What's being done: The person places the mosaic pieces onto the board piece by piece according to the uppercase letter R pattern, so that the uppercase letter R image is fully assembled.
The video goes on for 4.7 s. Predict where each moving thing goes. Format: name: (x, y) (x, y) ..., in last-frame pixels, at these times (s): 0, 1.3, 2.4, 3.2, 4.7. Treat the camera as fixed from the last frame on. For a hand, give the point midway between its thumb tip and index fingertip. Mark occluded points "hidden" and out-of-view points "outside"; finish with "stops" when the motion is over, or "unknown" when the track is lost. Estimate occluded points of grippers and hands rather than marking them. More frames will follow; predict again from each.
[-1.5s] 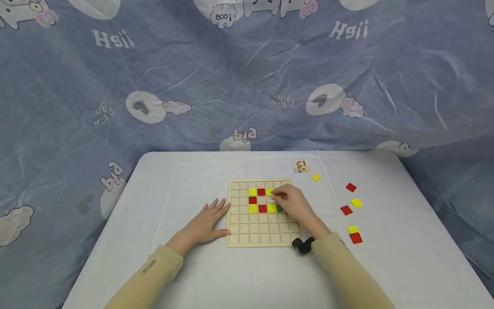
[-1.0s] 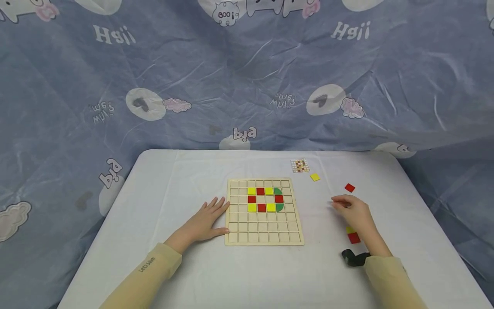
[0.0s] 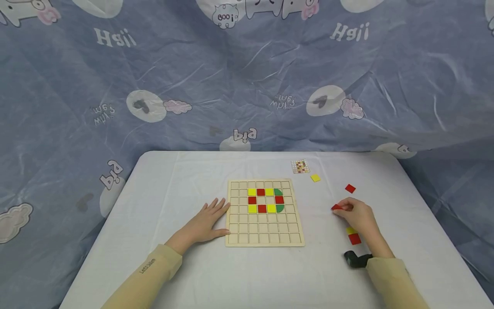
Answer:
red square tile: (337, 208) (253, 218) stops
yellow square tile: (350, 231) (350, 231) (350, 231) (351, 229) (260, 220)
right hand: (342, 211) (258, 218) (276, 216) (359, 229) (266, 220)

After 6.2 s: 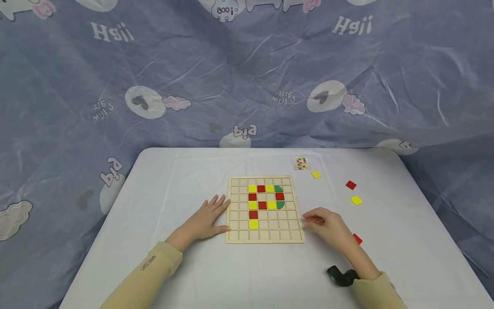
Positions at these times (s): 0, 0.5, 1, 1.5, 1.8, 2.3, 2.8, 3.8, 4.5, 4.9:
red square tile: (357, 239) (355, 237) (353, 237) (306, 224) (275, 226) (255, 233) stops
right hand: (310, 221) (355, 237) (357, 237) (309, 227) (282, 227) (260, 234) (259, 234) (348, 195) (360, 202) (361, 201)

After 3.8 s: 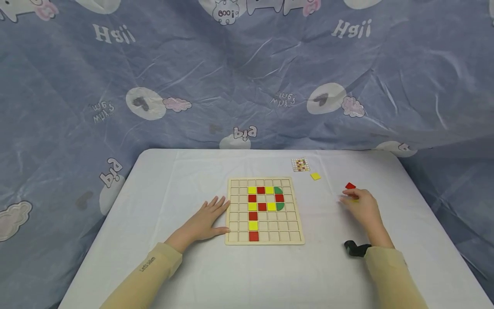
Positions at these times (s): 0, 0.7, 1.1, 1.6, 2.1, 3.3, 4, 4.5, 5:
yellow square tile: (355, 200) (350, 199) (351, 199) (346, 197) (294, 204) (263, 216) stops
red square tile: (350, 186) (350, 186) (350, 186) (350, 186) (350, 186) (350, 186) (350, 187) (345, 193) (316, 194)
right hand: (347, 197) (360, 203) (361, 202) (354, 198) (302, 203) (287, 202) (353, 188) (349, 194) (321, 196)

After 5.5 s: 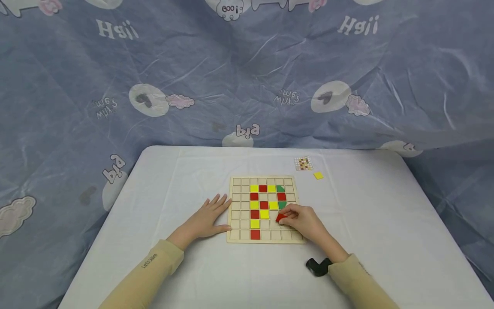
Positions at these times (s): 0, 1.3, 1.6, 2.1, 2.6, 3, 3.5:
yellow square tile: (318, 175) (318, 175) (318, 175) (319, 175) (319, 177) (311, 187) (287, 227)
right hand: (286, 219) (299, 199) (324, 180) (326, 176) (327, 179) (318, 190) (296, 226)

